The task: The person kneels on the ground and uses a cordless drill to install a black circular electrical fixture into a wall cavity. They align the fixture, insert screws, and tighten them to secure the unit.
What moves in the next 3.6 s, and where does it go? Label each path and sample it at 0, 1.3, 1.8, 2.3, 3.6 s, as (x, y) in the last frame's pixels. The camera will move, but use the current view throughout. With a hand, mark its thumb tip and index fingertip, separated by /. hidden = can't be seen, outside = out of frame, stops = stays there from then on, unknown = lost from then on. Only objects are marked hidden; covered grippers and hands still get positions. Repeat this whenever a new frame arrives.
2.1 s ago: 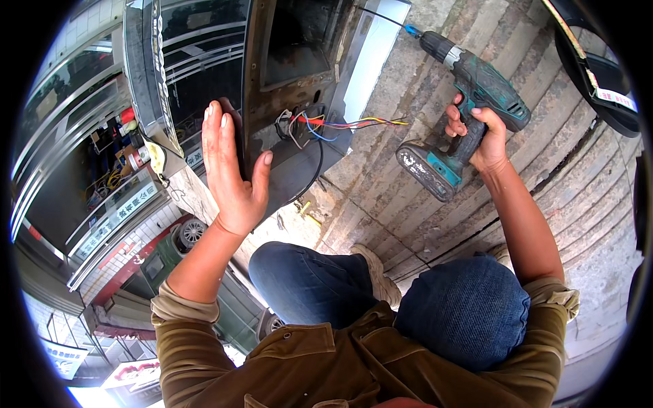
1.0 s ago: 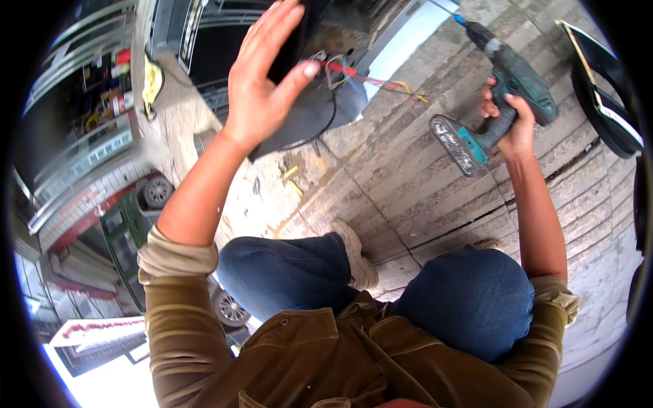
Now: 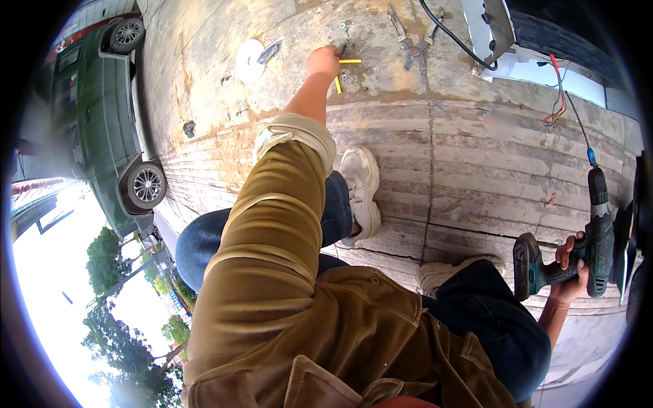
teal and black cordless drill: (590, 250) (580, 292) (575, 273) (584, 219) (576, 188)
small metal screw: hidden (631, 140) (620, 117) hidden hidden
right hand: (586, 258)/(584, 234) (565, 314)/(572, 279) (563, 296)/(566, 256) (576, 236)/(575, 199) (563, 196)/(570, 185)

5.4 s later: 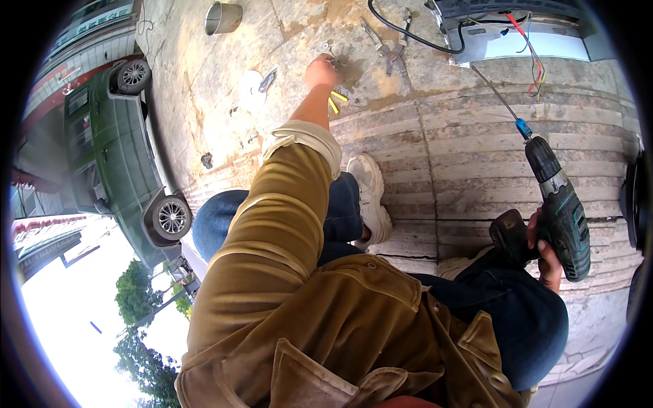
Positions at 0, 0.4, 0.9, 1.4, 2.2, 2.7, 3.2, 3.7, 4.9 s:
teal and black cordless drill: (556, 219) (555, 217) (559, 223) (593, 253) (633, 260) hidden hidden hidden (574, 283)
left hand: (331, 66)/(333, 62) (333, 75)/(331, 70) (417, 97)/(415, 90) (516, 62)/(517, 59) (583, 83)/(573, 64) unknown
right hand: (538, 244)/(541, 211) (541, 241)/(542, 210) (540, 244)/(540, 209) (553, 263)/(554, 224) (584, 247)/(582, 206) (608, 173)/(608, 142) (609, 160)/(607, 132) (608, 158)/(606, 136) (540, 274)/(548, 265)

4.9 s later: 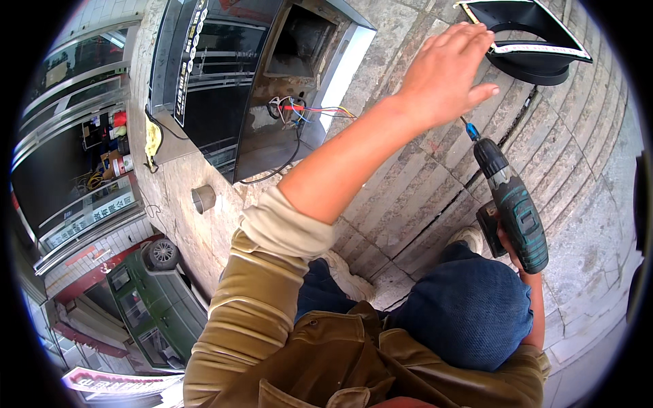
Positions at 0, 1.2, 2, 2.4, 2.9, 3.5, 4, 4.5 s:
teal and black cordless drill: (513, 209) (545, 96) (529, 101) stops
black round vent fixture with square base: (531, 43) (345, 84) (339, 68) (332, 71) (321, 60) (310, 64) stops
left hand: (490, 89)/(488, 43) (296, 123)/(302, 115) (284, 100)/(290, 95) (270, 144)/(247, 111) (240, 106)/(236, 79) (235, 111)/(231, 83) stops
right hand: (503, 228)/(504, 214) (525, 97)/(532, 85) (394, 108)/(396, 100) (348, 76)/(355, 79) (339, 66)/(345, 65) (328, 77)/(331, 80) (323, 80)/(331, 86) (322, 76)/(331, 84)

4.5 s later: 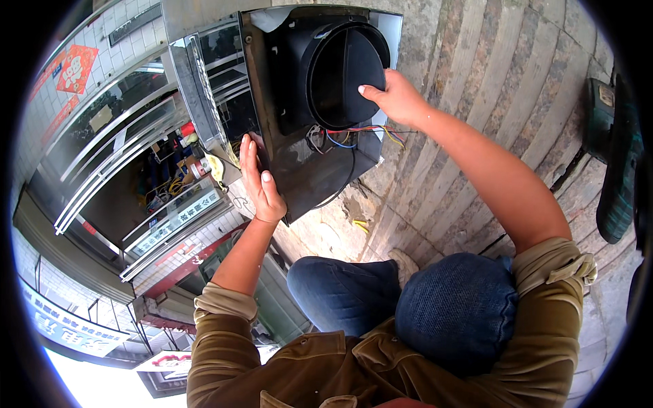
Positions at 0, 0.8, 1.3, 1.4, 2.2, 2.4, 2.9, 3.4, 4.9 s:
black round vent fixture with square base: (336, 74) (333, 75) (334, 78) (334, 79) (353, 103) (358, 104) (352, 100) (337, 64) (332, 82)
left hand: (266, 172)/(252, 141) (265, 173)/(249, 142) (266, 172)/(250, 140) (266, 171)/(250, 139) (267, 168)/(257, 140) (265, 166)/(253, 138) (265, 165)/(254, 138) (267, 168)/(254, 139) (281, 170)/(248, 142)
right hand: (357, 89)/(373, 92) (353, 92)/(369, 92) (358, 86)/(365, 85) (358, 83)/(361, 82) (362, 66)/(362, 55) (364, 64)/(362, 51) (361, 66)/(359, 57) (355, 72)/(368, 63) (338, 103)/(353, 104)

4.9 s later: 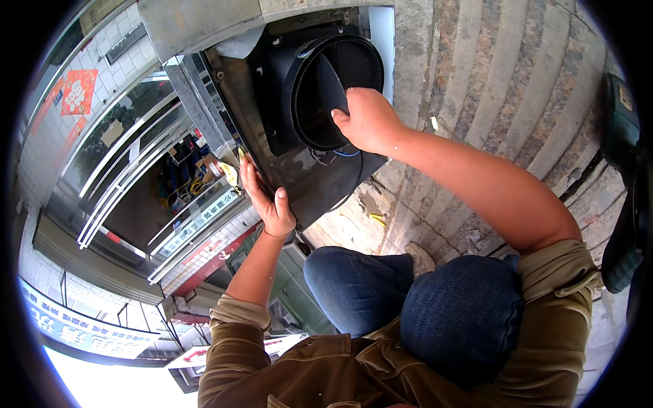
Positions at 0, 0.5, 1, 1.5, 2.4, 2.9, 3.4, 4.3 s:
black round vent fixture with square base: (324, 92) (324, 91) (332, 92) (339, 95) (343, 95) (346, 88) (342, 97) (340, 90)
left hand: (283, 188)/(248, 163) (282, 187)/(248, 163) (287, 181)/(253, 162) (309, 93)/(305, 63) (308, 90)/(302, 60) unknown
right hand: (332, 114)/(350, 112) (341, 109)/(349, 109) (344, 103)/(342, 91) (355, 101)/(347, 73) (370, 98)/(360, 79) (367, 97)/(359, 80) (340, 129)/(345, 103) (376, 77)/(391, 52)

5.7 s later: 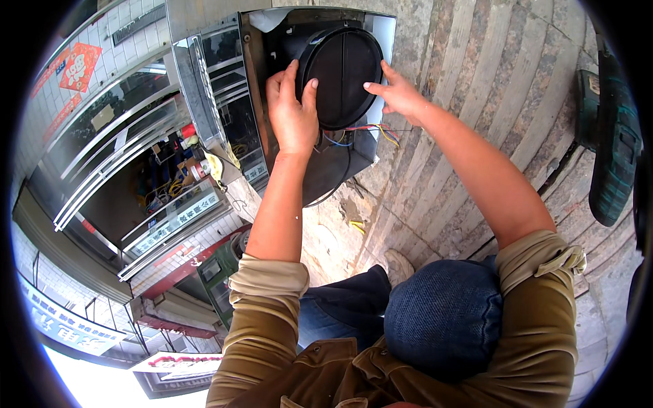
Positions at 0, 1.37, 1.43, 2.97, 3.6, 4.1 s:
teal and black cordless drill: (611, 138) (611, 138) (611, 138) (580, 299) (554, 259) (551, 253)
black round vent fixture with square base: (335, 75) (422, 126) stops
left hand: (314, 81)/(296, 62) (304, 243)/(307, 233) (309, 243)/(311, 234) (293, 238)/(302, 229) (319, 156)/(326, 150) (321, 153)/(331, 145)
right hand: (364, 86)/(384, 65) (499, 130)/(506, 107) (546, 138)/(556, 119) (536, 331)/(565, 257) (526, 302)/(537, 249) (525, 293)/(534, 245)

